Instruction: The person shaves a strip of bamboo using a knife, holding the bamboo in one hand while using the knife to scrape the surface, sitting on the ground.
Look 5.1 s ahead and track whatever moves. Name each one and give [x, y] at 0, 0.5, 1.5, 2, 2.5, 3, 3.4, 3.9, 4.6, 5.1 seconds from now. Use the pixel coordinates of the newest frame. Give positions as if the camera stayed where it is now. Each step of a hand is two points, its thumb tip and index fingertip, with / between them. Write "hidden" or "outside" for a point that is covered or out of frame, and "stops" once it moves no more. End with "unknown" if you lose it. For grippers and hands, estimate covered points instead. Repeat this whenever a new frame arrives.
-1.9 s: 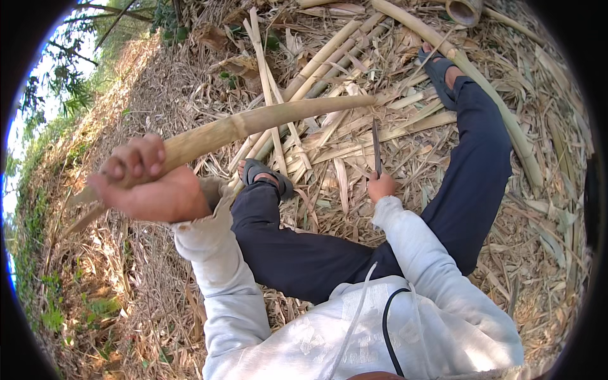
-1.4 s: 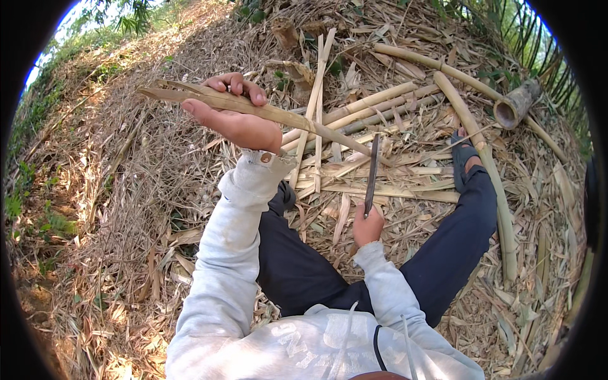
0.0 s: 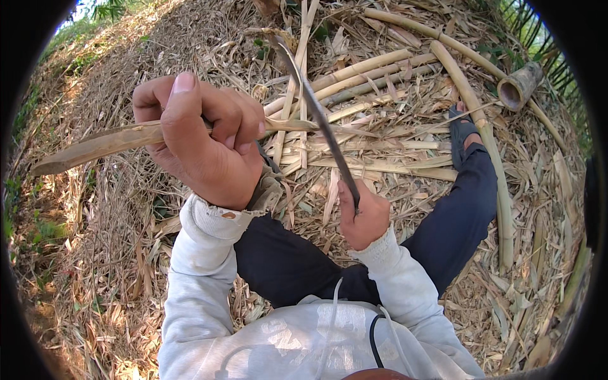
wide bamboo strip with a forked end: [277, 124] [287, 120] [298, 121] [299, 121] [305, 119] [296, 120] [290, 118] [292, 119] [293, 114] [338, 97]
large knife with a wooden handle: [331, 141] [346, 149] [353, 153] [331, 153] [355, 156] [332, 152] [322, 152] [357, 163] [362, 167] [331, 125]
left hand: [179, 84]/[188, 94] [167, 80]/[182, 101] [157, 80]/[176, 100] [146, 90]/[170, 111] [158, 73]/[181, 119] [146, 80]/[167, 129] [139, 85]/[165, 117] [134, 86]/[163, 126] [68, 85]/[122, 44] [128, 2]/outside

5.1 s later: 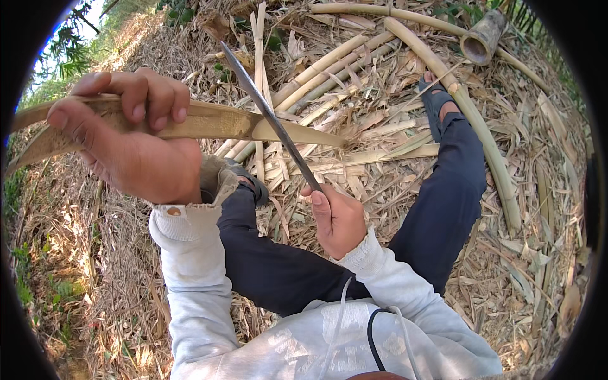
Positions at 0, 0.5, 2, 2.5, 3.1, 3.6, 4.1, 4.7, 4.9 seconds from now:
wide bamboo strip with a forked end: [249, 126] [230, 140] [245, 162] [230, 166] [234, 176] [237, 173] [230, 169] [237, 170] [232, 174]
large knife with a wooden handle: [285, 139] [319, 150] [350, 176] [336, 176] [275, 182] [283, 187] [310, 173] [320, 171] [311, 173]
left hand: [53, 128]/[108, 77] [66, 159]/[118, 140] [65, 198]/[115, 196] [66, 237]/[105, 181] [77, 264]/[107, 192] [74, 259]/[108, 188] [70, 253]/[101, 178] [73, 254]/[107, 181] [80, 264]/[108, 192]
right hand: [319, 191]/[313, 193] [323, 187]/[322, 199] [347, 188]/[350, 199] [326, 192]/[331, 199] [298, 217]/[301, 215] [306, 209]/[313, 212] [317, 197]/[322, 205] [322, 197]/[325, 205] [318, 200]/[322, 208]

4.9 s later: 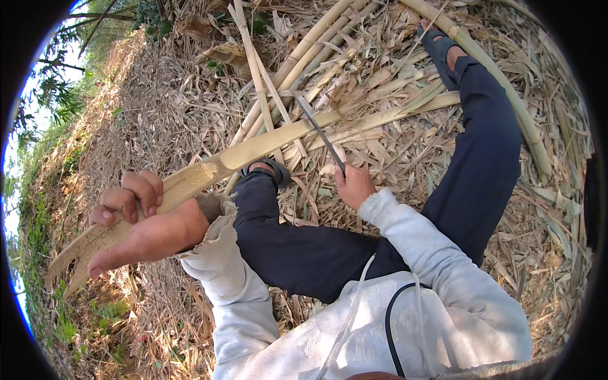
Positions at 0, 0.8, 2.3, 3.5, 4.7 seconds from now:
wide bamboo strip with a forked end: [232, 159] [218, 162] [219, 158] [122, 255] [215, 84]
large knife with a wooden handle: [327, 143] [317, 135] [347, 133] [357, 143] [320, 245]
left hand: [93, 283]/[110, 208] [85, 265]/[104, 201] [86, 260]/[107, 204] unknown
right hand: [339, 170]/[346, 178] [335, 152]/[345, 162] [353, 159]/[357, 165] [369, 150]/[381, 149] [264, 105]/[275, 123]

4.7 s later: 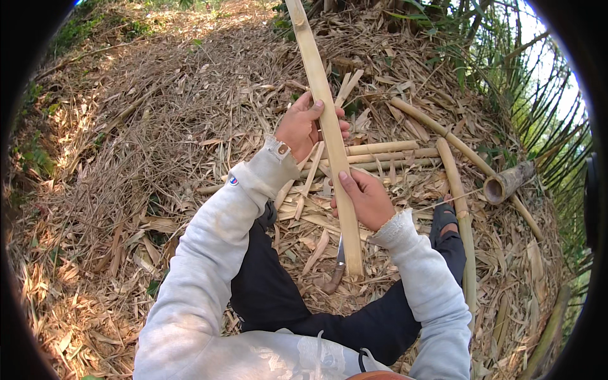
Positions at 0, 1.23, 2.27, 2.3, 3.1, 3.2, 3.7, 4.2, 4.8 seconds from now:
wide bamboo strip with a forked end: [332, 133] [325, 151] [319, 153] [319, 153] [318, 146] [318, 127] [319, 111] [331, 200] [331, 215]
left hand: [323, 98]/[329, 97] [316, 99]/[315, 100] [295, 88]/[325, 98] [295, 89]/[325, 98] [293, 84]/[323, 94] [295, 83]/[325, 94] [285, 85]/[300, 90] [259, 214]/[248, 205] [365, 195]/[353, 211]
right hand: [344, 172]/[335, 186] [341, 184]/[327, 185] [339, 189]/[321, 191] [340, 190]/[321, 190] [333, 190]/[328, 184] [327, 194]/[336, 181] [339, 185]/[355, 167] [376, 200]/[369, 183] [454, 374]/[478, 345]

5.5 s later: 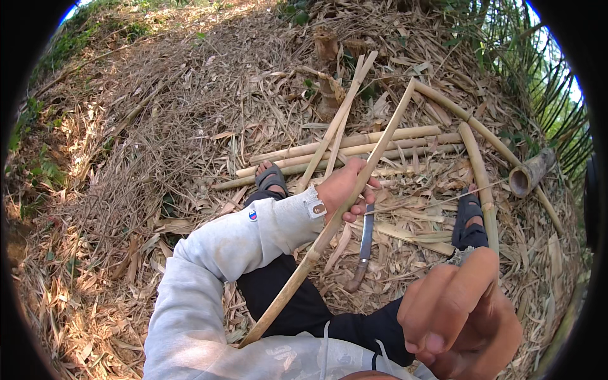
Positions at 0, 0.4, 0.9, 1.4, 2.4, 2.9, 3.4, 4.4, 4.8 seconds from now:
wide bamboo strip with a forked end: [347, 204] [335, 202] [335, 195] [348, 180] [357, 144] [360, 143] [355, 166] [368, 176] [384, 185]
large knife with a wooden handle: [366, 247] [366, 247] [360, 244] [423, 191] [355, 155] [358, 154] [341, 191] [411, 108] [469, 119]
left hand: [363, 164]/[375, 188] [358, 159]/[368, 174] [357, 161]/[356, 165] [360, 154]/[375, 162] [347, 146]/[359, 162] [348, 169]/[359, 182] [347, 185]/[357, 204] [354, 209]/[365, 209] [359, 228]/[372, 230]
right hand: outside [396, 200]/[397, 202] [353, 257]/[366, 253] [418, 211]/[420, 191] [371, 188]/[389, 172] [378, 185]/[400, 172] [369, 218]/[398, 193] [432, 146]/[442, 151] [475, 139]/[468, 157]

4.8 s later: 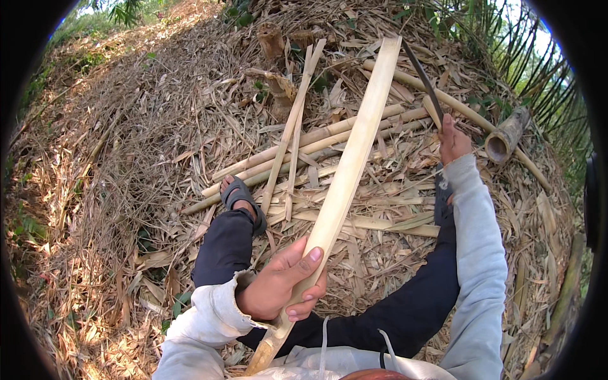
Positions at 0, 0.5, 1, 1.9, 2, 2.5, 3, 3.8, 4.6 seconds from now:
wide bamboo strip with a forked end: [340, 195] [327, 201] [332, 207] [368, 204] [371, 203] [320, 189] [304, 190] stops
large knife with a wooden handle: [432, 97] [396, 133] [395, 142] [445, 131] [454, 130] [377, 116] [287, 236] [292, 232] [288, 235]
left hand: [319, 250]/[335, 246] [332, 236]/[329, 244] [331, 233]/[328, 252] [329, 240]/[342, 269] [330, 241]/[345, 272] [300, 220]/[322, 225] [286, 219]/[301, 234] [288, 238]/[304, 235] [281, 233]/[302, 242]
right hand: [442, 115]/[437, 134] [376, 124]/[364, 145] [360, 141]/[383, 151] [431, 112]/[412, 111] [441, 110]/[420, 109] [380, 162]/[391, 168] [314, 259]/[343, 229] [326, 247]/[354, 214] [318, 252]/[345, 226]

